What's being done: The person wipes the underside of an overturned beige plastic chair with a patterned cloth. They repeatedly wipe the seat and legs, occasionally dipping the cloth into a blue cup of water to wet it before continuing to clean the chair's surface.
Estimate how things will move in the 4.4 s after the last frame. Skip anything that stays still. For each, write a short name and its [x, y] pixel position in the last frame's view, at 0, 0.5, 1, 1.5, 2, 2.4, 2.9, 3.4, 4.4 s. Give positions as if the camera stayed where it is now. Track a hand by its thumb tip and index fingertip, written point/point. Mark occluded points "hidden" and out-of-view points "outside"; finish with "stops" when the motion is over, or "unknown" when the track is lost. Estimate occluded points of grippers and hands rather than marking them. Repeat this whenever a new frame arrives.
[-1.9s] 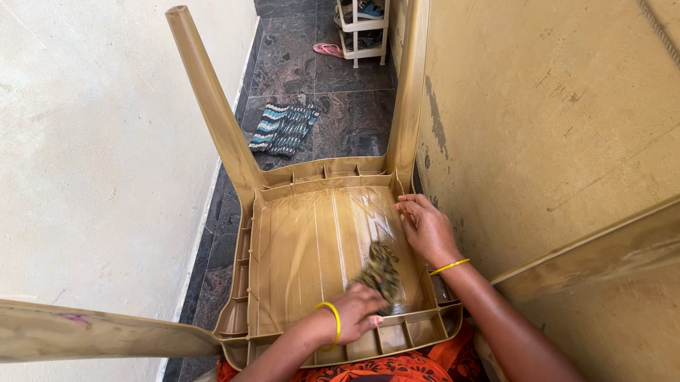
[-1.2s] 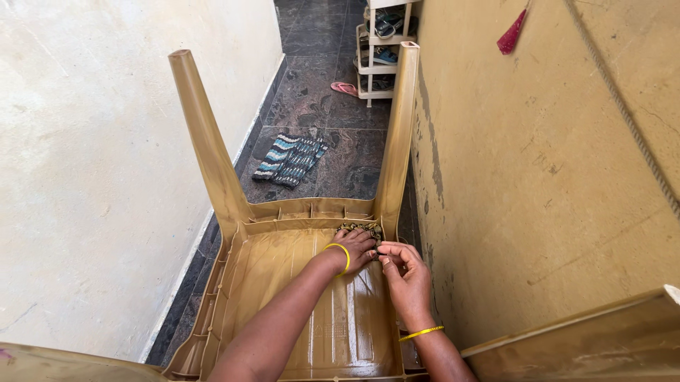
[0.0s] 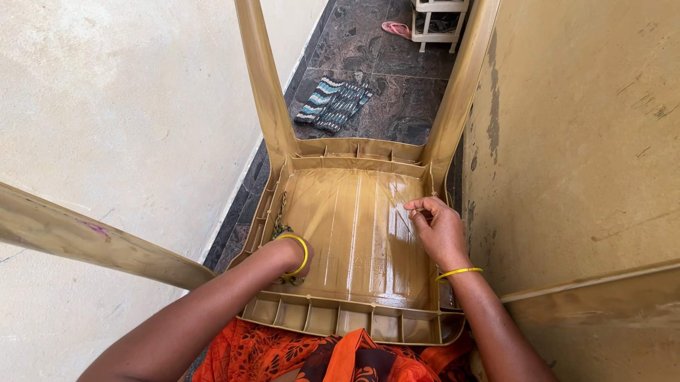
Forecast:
yellow and black patterned cloth: [285, 253] [410, 285] [381, 215] [374, 204] [405, 130] [410, 148] [402, 149] [399, 158] [356, 137]
beige plastic chair: [351, 236] [340, 232] [344, 236] [342, 226] [341, 218] [343, 212] stops
left hand: [299, 274]/[296, 266] [431, 268]/[429, 263] [329, 224]/[332, 195] [326, 235]/[331, 209] [334, 222]/[335, 197] stops
right hand: [412, 213]/[410, 210] [416, 208]/[411, 204] [429, 198]/[428, 190] [375, 236]/[369, 216] [415, 142]/[415, 130] [413, 158]/[408, 158] [387, 162]/[412, 157] [391, 146]/[393, 146] [363, 121]/[366, 119]

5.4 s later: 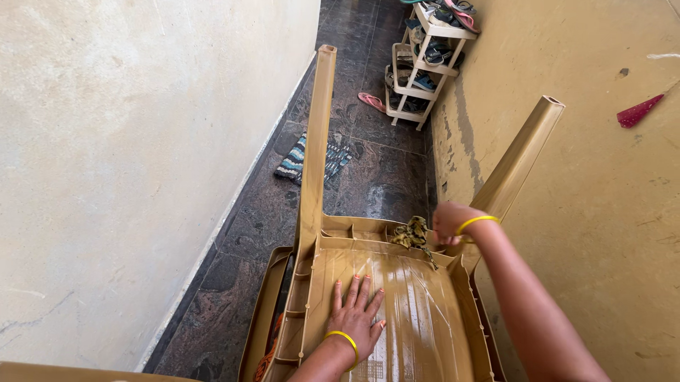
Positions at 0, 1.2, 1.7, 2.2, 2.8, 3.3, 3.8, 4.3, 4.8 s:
yellow and black patterned cloth: [412, 233] [440, 244] [535, 127] [468, 262] [472, 288] [466, 287] [473, 287] [536, 304] [474, 316]
beige plastic chair: [385, 313] [383, 318] [384, 316] [386, 332] [384, 333] [383, 334] [388, 335] [384, 333] [382, 331]
right hand: [442, 240]/[441, 243] [457, 233]/[456, 226] [547, 129]/[560, 119] [477, 269]/[488, 264] [477, 294]/[468, 284] [473, 296]/[462, 287] [476, 292]/[481, 276] [549, 299]/[557, 297] [488, 337]/[475, 312]

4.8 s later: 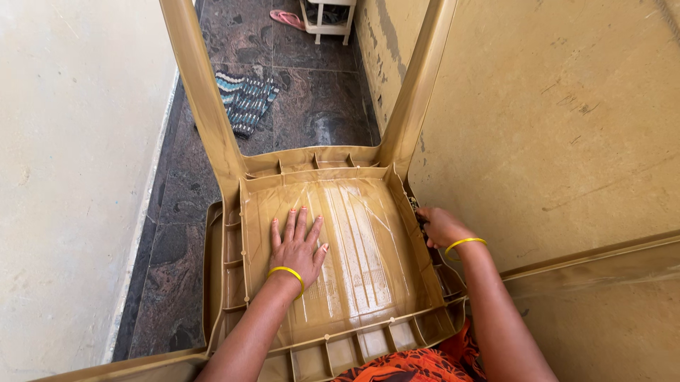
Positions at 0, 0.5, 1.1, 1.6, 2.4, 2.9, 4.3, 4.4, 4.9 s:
yellow and black patterned cloth: [416, 212] [431, 206] [360, 184] [291, 217] [324, 324] [336, 226] [254, 197] [251, 200] [264, 297]
left hand: [325, 247]/[319, 217] [323, 244]/[316, 214] [288, 208]/[275, 185] [274, 206]/[263, 182] [252, 199]/[252, 186] [282, 208]/[281, 192] [266, 216]/[259, 203] [254, 221]/[253, 213] [295, 322]/[289, 313]
right hand: [430, 227]/[417, 209] [446, 201]/[449, 188] [362, 192]/[365, 178] [271, 256]/[260, 233] [316, 328]/[309, 323] [364, 211]/[360, 197] [398, 200]/[398, 195] stops

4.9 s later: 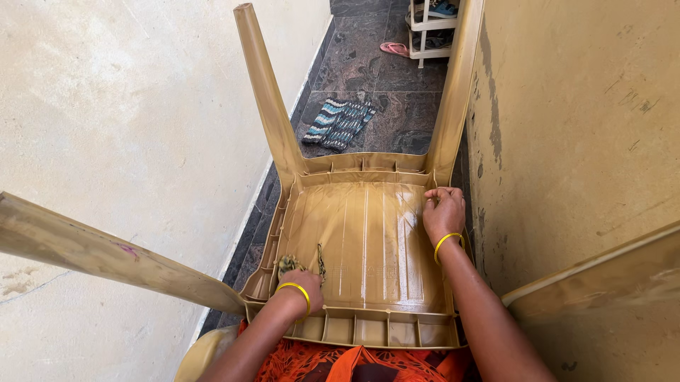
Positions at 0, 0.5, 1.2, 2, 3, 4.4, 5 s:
yellow and black patterned cloth: [295, 268] [442, 273] [407, 240] [343, 190] [414, 293] [408, 172] [326, 241]
left hand: [316, 295]/[315, 288] [442, 277]/[454, 267] [420, 293]/[423, 263] [350, 199]/[344, 183] [401, 301]/[402, 298] [406, 190]/[406, 186] [345, 266]/[351, 261]
right hand: [430, 200]/[428, 199] [433, 202]/[431, 198] [440, 199]/[437, 195] [441, 193]/[438, 192] [439, 192]/[436, 188] [447, 183]/[447, 175] [440, 185]/[437, 180]

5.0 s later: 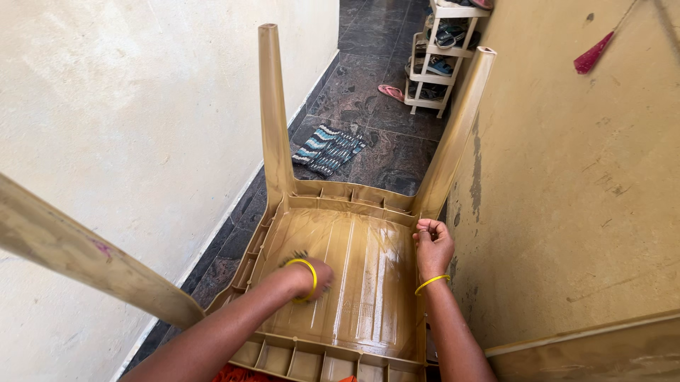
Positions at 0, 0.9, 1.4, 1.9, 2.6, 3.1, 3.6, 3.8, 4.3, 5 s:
yellow and black patterned cloth: [300, 263] [360, 253] [366, 246] [384, 254] [332, 189] [330, 176] [320, 100] [303, 13] [280, 18] [281, 21]
beige plastic chair: [338, 276] [332, 270] [329, 262] [335, 266] [335, 247] [334, 249] [332, 246] [334, 246] [334, 247] [339, 249]
left hand: [314, 293]/[320, 288] [288, 248]/[282, 213] [294, 246]/[290, 226] [297, 247]/[292, 225] [300, 246]/[295, 223] [299, 247]/[295, 225] [303, 248]/[298, 226] stops
right hand: [422, 229]/[420, 223] [375, 252]/[380, 246] [351, 230]/[356, 212] [397, 251]/[398, 243] [335, 195]/[338, 190] [331, 169]/[332, 164] [319, 95]/[319, 91] [302, 21]/[304, 12] [273, 27]/[290, 21] [286, 34]/[288, 24]

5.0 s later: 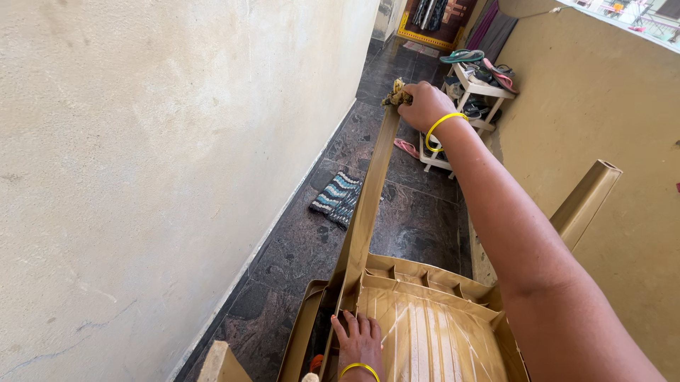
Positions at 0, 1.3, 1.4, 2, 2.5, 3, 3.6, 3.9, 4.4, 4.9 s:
yellow and black patterned cloth: [397, 94] [403, 90] [397, 98] [604, 117] [606, 165] [601, 168] [630, 167] [616, 173] [609, 162] [627, 156]
beige plastic chair: [423, 348] [421, 349] [422, 350] [421, 360] [415, 347] [415, 347] [416, 343] [414, 336] [412, 338] [417, 337]
left hand: [380, 347]/[369, 316] [378, 348]/[367, 315] [378, 348]/[367, 315] [373, 349]/[362, 316] [369, 349]/[358, 318] [367, 350]/[357, 320] [369, 348]/[357, 319] [366, 345]/[356, 316] [360, 345]/[354, 321] [371, 344]/[359, 316]
right hand: [403, 109]/[402, 97] [409, 93]/[411, 83] [401, 109]/[402, 96] [609, 112]/[618, 104] [600, 171]/[606, 159] [593, 167]/[601, 166] [647, 143]/[626, 151] [601, 162]/[603, 159] [607, 161]/[607, 160] [633, 139]/[643, 143]

